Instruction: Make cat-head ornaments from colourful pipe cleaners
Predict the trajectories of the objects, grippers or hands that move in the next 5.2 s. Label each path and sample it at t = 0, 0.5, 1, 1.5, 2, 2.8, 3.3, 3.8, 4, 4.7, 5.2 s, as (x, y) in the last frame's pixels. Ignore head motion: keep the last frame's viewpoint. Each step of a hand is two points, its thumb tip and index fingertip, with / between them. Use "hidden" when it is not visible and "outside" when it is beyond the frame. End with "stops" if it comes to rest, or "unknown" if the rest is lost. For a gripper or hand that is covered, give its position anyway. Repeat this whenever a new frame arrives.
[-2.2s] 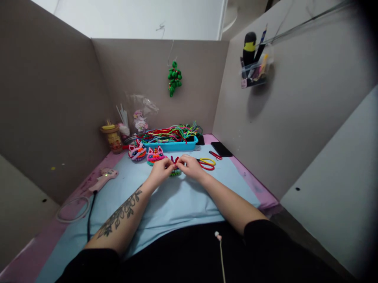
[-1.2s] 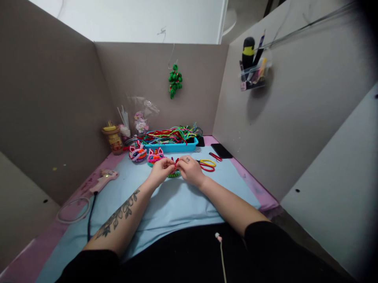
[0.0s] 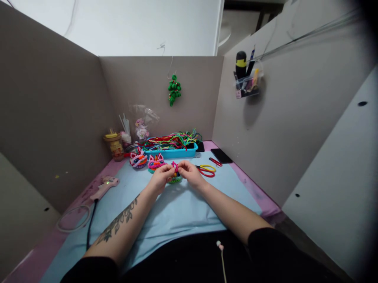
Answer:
pink pipe-cleaner ear piece: (175, 167) (176, 168) (176, 167) (178, 169) (177, 168) (178, 174) stops
right hand: (177, 168)/(178, 169) (179, 173)/(175, 174) (180, 172)/(176, 173) (181, 169)/(180, 169) (178, 170)/(179, 173) (178, 174)/(180, 176) stops

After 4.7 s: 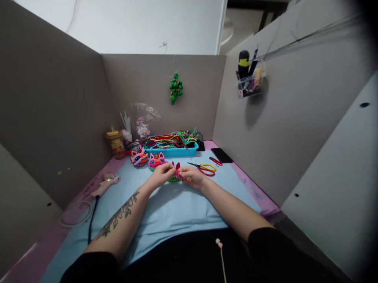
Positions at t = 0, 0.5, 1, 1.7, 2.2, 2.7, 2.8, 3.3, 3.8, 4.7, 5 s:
pink pipe-cleaner ear piece: (178, 173) (176, 172) (177, 171) (187, 163) (185, 164) (181, 163) (180, 164) (179, 165) stops
left hand: (176, 170)/(174, 174) (173, 171)/(171, 174) (175, 167)/(172, 172) (169, 162)/(165, 166) (162, 161)/(160, 165) (168, 169)/(165, 160) (169, 171)/(166, 160) (175, 178)/(166, 156) (173, 184)/(168, 156) (173, 177)/(164, 154) (173, 177)/(164, 154)
right hand: (179, 175)/(180, 175) (178, 174)/(179, 175) (178, 171)/(180, 173) (185, 161)/(185, 158) (185, 160)/(184, 159) (182, 160)/(182, 159) (182, 161)/(182, 160) (180, 163)/(180, 162) stops

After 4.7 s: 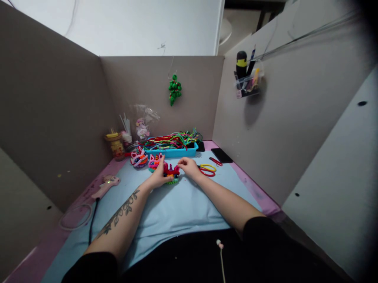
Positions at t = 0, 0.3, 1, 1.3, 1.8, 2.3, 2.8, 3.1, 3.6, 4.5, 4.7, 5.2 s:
right hand: (179, 165)/(178, 165) (179, 164)/(179, 164) (178, 167)/(177, 167) (179, 163)/(178, 162) (178, 166)/(177, 166) (177, 168)/(180, 165) (178, 169)/(176, 163) (178, 170)/(174, 167) (177, 169)/(173, 166) (178, 165)/(177, 165) (177, 166)/(177, 168) (174, 177)/(174, 160)

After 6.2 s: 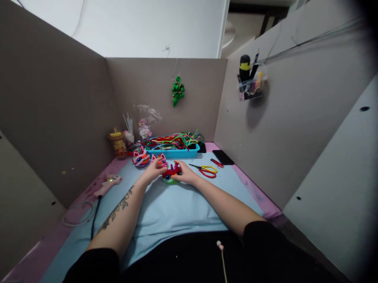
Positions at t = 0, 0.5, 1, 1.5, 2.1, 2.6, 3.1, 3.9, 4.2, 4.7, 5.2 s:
left hand: (168, 169)/(165, 159) (167, 168)/(167, 168) (169, 172)/(167, 161) (170, 172)/(167, 162) (168, 171)/(164, 159) (162, 180)/(162, 161) (163, 183)/(165, 161) (168, 187)/(166, 161) (167, 185)/(165, 161) (167, 188)/(163, 159) (168, 182)/(160, 156)
right hand: (173, 178)/(173, 161) (172, 178)/(173, 162) (176, 168)/(174, 165) (178, 169)/(177, 170) (182, 162)/(180, 159) (178, 174)/(176, 173) (177, 174)/(175, 174) (181, 186)/(176, 161) (178, 185)/(178, 159) (177, 187)/(175, 161) (176, 183)/(176, 158)

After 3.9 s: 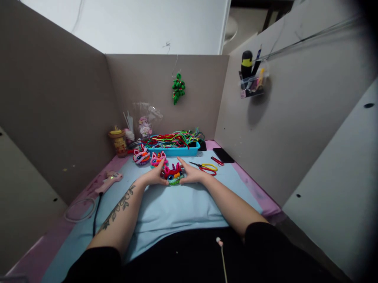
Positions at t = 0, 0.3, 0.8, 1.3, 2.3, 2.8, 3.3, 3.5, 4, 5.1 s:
red and green pipe-cleaner cat head: (173, 175) (173, 175) (172, 176) (173, 174) (177, 157) (177, 160) stops
left hand: (168, 184)/(166, 159) (167, 182)/(165, 159) (168, 185)/(163, 157) (169, 180)/(160, 154) (153, 156)/(144, 152) (148, 155)/(141, 152) stops
right hand: (181, 184)/(177, 159) (179, 182)/(178, 157) (177, 184)/(176, 159) (176, 181)/(177, 156) (181, 155)/(184, 147) (178, 156)/(178, 152) (178, 165)/(180, 154) (175, 164)/(178, 152) (192, 164)/(186, 159) (185, 167)/(180, 165)

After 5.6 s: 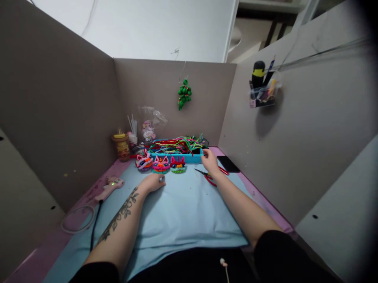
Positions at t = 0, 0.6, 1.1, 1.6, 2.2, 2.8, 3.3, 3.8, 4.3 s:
long red pipe cleaner: hidden (176, 142) (174, 141) (167, 157) (167, 178) (169, 172) (174, 184) (175, 188) (175, 183)
left hand: (164, 183)/(165, 180) (167, 181)/(168, 174) (170, 175)/(171, 170) (170, 171)/(172, 162) (163, 165)/(165, 163) (161, 162)/(163, 160) (172, 170)/(168, 171) (172, 176)/(175, 172) (170, 168)/(171, 161)
right hand: (203, 156)/(201, 150) (190, 144)/(189, 146) (186, 133)/(185, 133) (177, 185)/(172, 183) (182, 173)/(180, 173) (187, 168)/(186, 168) (184, 171)/(184, 169) (183, 172)/(179, 172) (185, 171)/(182, 171)

